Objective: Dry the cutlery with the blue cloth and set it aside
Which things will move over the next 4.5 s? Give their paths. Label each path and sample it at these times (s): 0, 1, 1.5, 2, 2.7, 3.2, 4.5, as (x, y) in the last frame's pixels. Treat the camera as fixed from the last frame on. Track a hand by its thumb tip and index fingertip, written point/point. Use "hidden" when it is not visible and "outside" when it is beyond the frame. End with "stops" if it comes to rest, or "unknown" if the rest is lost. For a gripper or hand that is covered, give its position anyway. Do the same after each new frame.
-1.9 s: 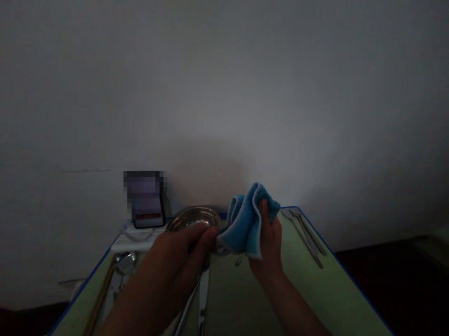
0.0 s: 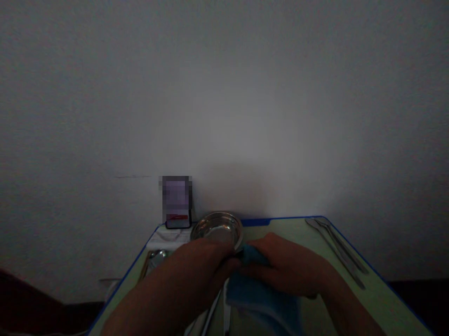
blue cloth: (261, 291) (272, 305) (272, 295) (258, 283) (266, 288) (272, 284) (272, 281)
steel spoon: hidden (232, 260) (241, 254) (235, 247) (239, 246) stops
left hand: (237, 258)/(239, 265) (218, 249)/(212, 272) (222, 263)/(234, 233) (224, 259)/(231, 231) (239, 235)/(224, 258) (226, 233)/(223, 237) (225, 266)/(231, 229)
right hand: (241, 269)/(238, 269) (250, 273)/(246, 278) (254, 265)/(255, 270) (249, 260)/(250, 263) (249, 262)/(253, 265) (253, 260)/(259, 261) (254, 260)/(259, 261)

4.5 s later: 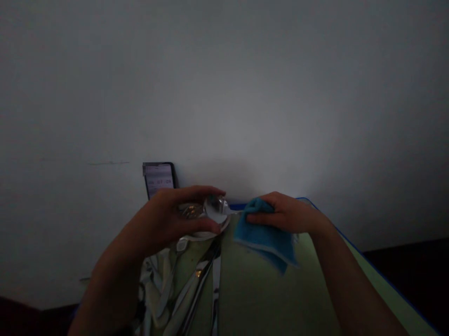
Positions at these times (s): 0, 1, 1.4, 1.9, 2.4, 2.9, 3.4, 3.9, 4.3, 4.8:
blue cloth: (265, 235) (258, 241) (270, 233) (258, 241) (270, 232) (274, 245) (284, 268) stops
steel spoon: (232, 212) (226, 214) (225, 215) (228, 217) (224, 211) (242, 200) (295, 220) (318, 207) (319, 206) (312, 204)
left hand: (218, 228)/(223, 196) (222, 206)/(215, 231) (203, 224)/(205, 219) (225, 218)/(228, 210) (198, 220)/(205, 200) (246, 193)/(241, 182) (304, 196)/(285, 190) (319, 210)/(313, 205) (303, 219)/(299, 210) (301, 220)/(297, 211)
right hand: (247, 221)/(251, 226) (242, 226)/(247, 229) (253, 217)/(257, 223) (240, 224)/(242, 226) (252, 218)/(256, 224) (270, 221)/(267, 229) (309, 227)/(296, 216) (330, 211)/(325, 218) (325, 207)/(319, 208) (317, 209)/(312, 210)

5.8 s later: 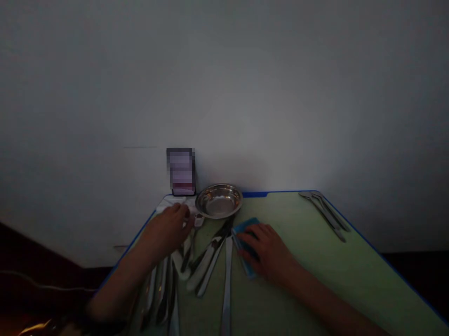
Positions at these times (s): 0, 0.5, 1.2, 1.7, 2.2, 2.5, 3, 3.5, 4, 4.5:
blue cloth: (246, 241) (232, 238) (222, 233) (222, 233) (222, 233) (222, 233) (222, 239) (241, 226) (240, 226) (236, 227)
white-handled fork: hidden (166, 250) (166, 250) (150, 262) (150, 253) (150, 253) (150, 253) (159, 248) (160, 245) (154, 230)
left hand: (193, 220)/(189, 221) (174, 229)/(161, 233) (167, 238)/(168, 233) (171, 243)/(174, 237) (170, 221)/(169, 215) (172, 218)/(171, 214) (175, 215)/(174, 212) (179, 246)/(179, 243) (171, 253)/(171, 254) (168, 235)/(164, 244)
right hand: (241, 252)/(235, 239) (206, 264)/(214, 239) (216, 254)/(203, 240) (215, 254)/(204, 239) (215, 253)/(205, 239) (216, 252)/(207, 241) (223, 245)/(221, 238) (242, 218)/(244, 217) (239, 218)/(241, 218) (232, 221)/(238, 220)

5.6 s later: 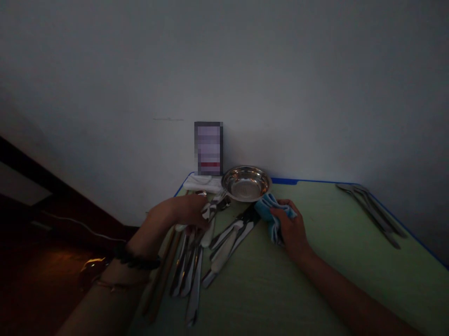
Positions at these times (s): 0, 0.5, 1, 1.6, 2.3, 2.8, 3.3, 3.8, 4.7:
blue cloth: (273, 214) (289, 206) (298, 194) (338, 174) (306, 158) (296, 192) (298, 199) (325, 231) (298, 173)
white-handled fork: (203, 213) (235, 216) (253, 179) (302, 142) hidden hidden hidden hidden hidden
left hand: (206, 227)/(207, 222) (233, 232)/(226, 228) (234, 190)/(234, 204) (257, 167)/(243, 176) (244, 186)/(249, 186) (265, 181)/(260, 187) (287, 177)/(282, 175) (283, 191)/(276, 199) (289, 168)/(277, 173)
right hand: (273, 206)/(276, 207) (298, 194)/(300, 198) (307, 180)/(306, 183) (338, 151)/(349, 147) (336, 129)/(334, 138) (304, 190)/(299, 198) (295, 167)/(298, 178) (321, 204)/(305, 206) (317, 142)/(303, 150)

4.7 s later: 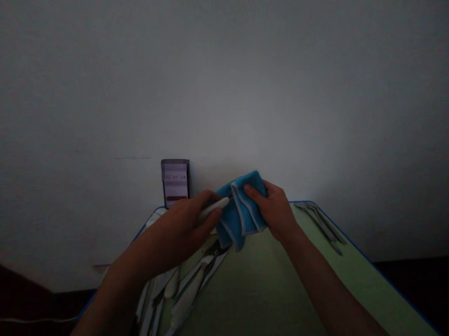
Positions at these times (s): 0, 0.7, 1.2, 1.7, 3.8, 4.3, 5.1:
blue cloth: (240, 210) (250, 195) (233, 199) (239, 194) (248, 201) (240, 205) (244, 196)
white-handled fork: (220, 203) (219, 191) (235, 216) (236, 212) (236, 202) (231, 210) (229, 193)
left hand: (224, 211)/(222, 212) (217, 205)/(214, 223) (240, 222)/(237, 235) (239, 215)/(232, 234) (231, 209)/(223, 214) (234, 215)/(225, 214) (229, 206)/(226, 208)
right hand: (246, 187)/(243, 191) (260, 176)/(245, 179) (246, 189)/(239, 192) (251, 187)/(244, 182) (258, 179)/(242, 181) (249, 188)/(245, 195) (253, 182)/(241, 182)

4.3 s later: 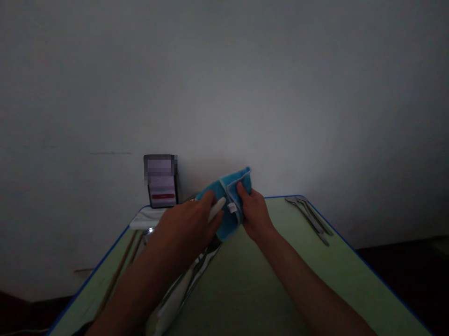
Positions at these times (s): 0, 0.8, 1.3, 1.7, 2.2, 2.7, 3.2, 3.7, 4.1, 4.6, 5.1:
blue cloth: (229, 201) (232, 191) (227, 195) (238, 197) (234, 203) (231, 205) (234, 202) (233, 190) (239, 194) (226, 201) (230, 207)
white-handled fork: (218, 206) (216, 189) (217, 198) (215, 190) (214, 190) (214, 212) (212, 209) (213, 198) (216, 200) (201, 212) (199, 212)
left hand: (221, 211)/(212, 211) (215, 203)/(214, 205) (218, 208)/(218, 211) (214, 200)/(213, 210) (211, 200)/(211, 211) (222, 213)/(221, 210) (223, 216)/(221, 209) (218, 208)/(212, 214) (219, 211)/(217, 215) (213, 215)/(213, 217) (215, 212)/(211, 216)
right hand: (237, 182)/(233, 190) (242, 176)/(229, 177) (231, 191)/(228, 175) (253, 179)/(245, 178) (239, 180)/(227, 175) (229, 186)/(228, 188) (234, 180)/(229, 184) (252, 173)/(242, 166) (244, 170)/(226, 167) (228, 188)/(223, 192) (230, 199)/(222, 192)

